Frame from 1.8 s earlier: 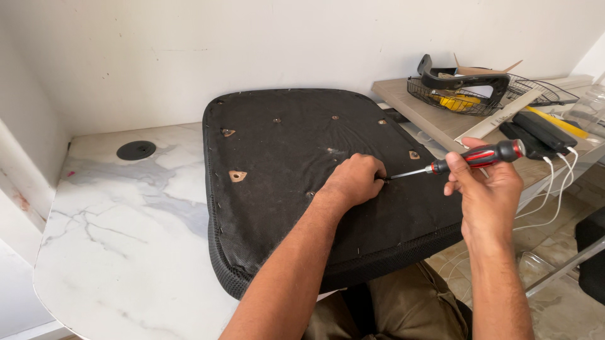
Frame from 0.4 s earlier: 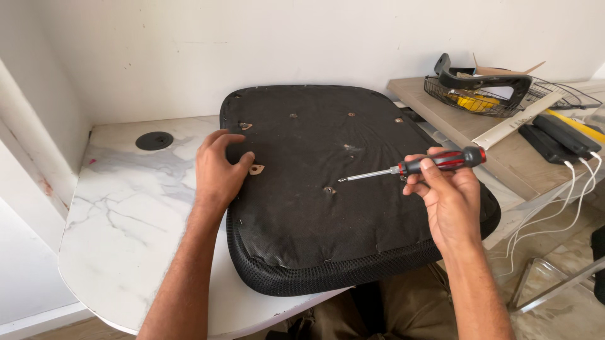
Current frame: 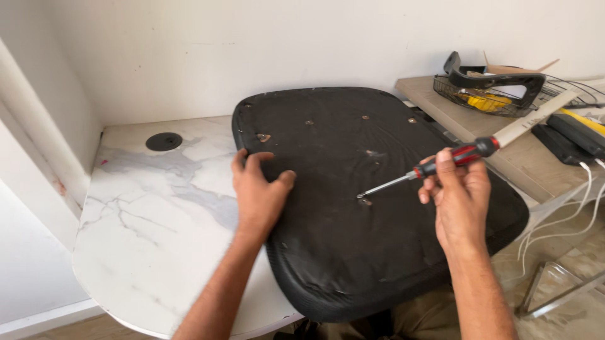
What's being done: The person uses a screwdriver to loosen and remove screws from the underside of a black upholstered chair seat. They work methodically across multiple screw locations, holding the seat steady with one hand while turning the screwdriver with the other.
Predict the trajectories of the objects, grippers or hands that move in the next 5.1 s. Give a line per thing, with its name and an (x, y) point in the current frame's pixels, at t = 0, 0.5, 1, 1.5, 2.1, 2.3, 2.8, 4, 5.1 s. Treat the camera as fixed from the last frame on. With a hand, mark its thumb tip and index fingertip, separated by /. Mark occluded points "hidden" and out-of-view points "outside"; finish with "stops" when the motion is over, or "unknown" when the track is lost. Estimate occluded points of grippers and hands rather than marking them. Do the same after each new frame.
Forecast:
red and black screwdriver: (435, 166) (447, 154) (430, 151) (418, 146) (415, 147) (413, 143) stops
left hand: (290, 174)/(268, 156) (369, 208)/(370, 198) stops
right hand: (445, 152)/(447, 155) (451, 139)/(462, 139) (426, 137)/(442, 134) (404, 144)/(420, 124) (410, 150)/(416, 132) (396, 150)/(408, 130) (401, 148)/(405, 128) (403, 150)/(406, 132) (401, 154)/(404, 136)

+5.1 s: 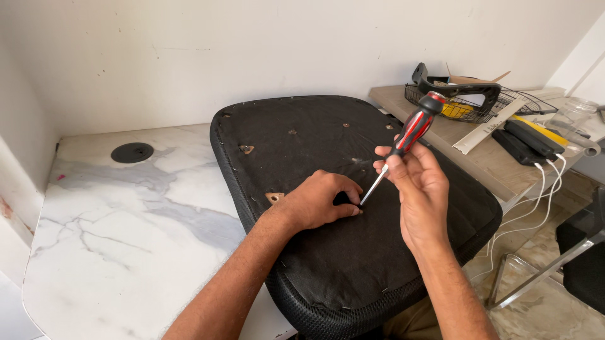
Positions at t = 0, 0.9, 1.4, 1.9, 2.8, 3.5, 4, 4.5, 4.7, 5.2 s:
red and black screwdriver: (402, 148) (403, 151) (398, 149) (405, 153) (397, 152) (404, 154) (408, 160) stops

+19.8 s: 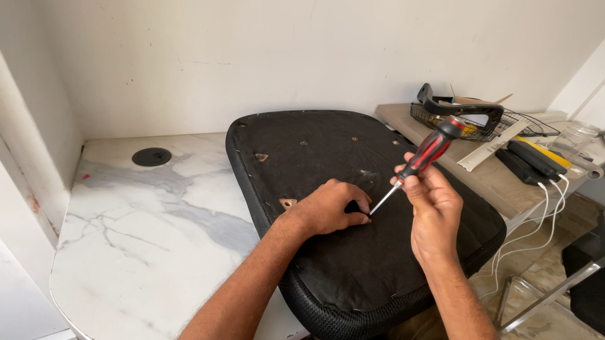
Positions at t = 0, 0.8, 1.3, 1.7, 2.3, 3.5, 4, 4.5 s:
red and black screwdriver: (414, 166) (429, 175) (427, 175) (429, 180) stops
right hand: (409, 176)/(411, 156) (421, 178)/(428, 157) (421, 176)/(427, 161) (429, 176)/(440, 160) (423, 178)/(436, 160) (423, 192)/(421, 168) (428, 187)/(432, 161) (429, 183)/(438, 170)

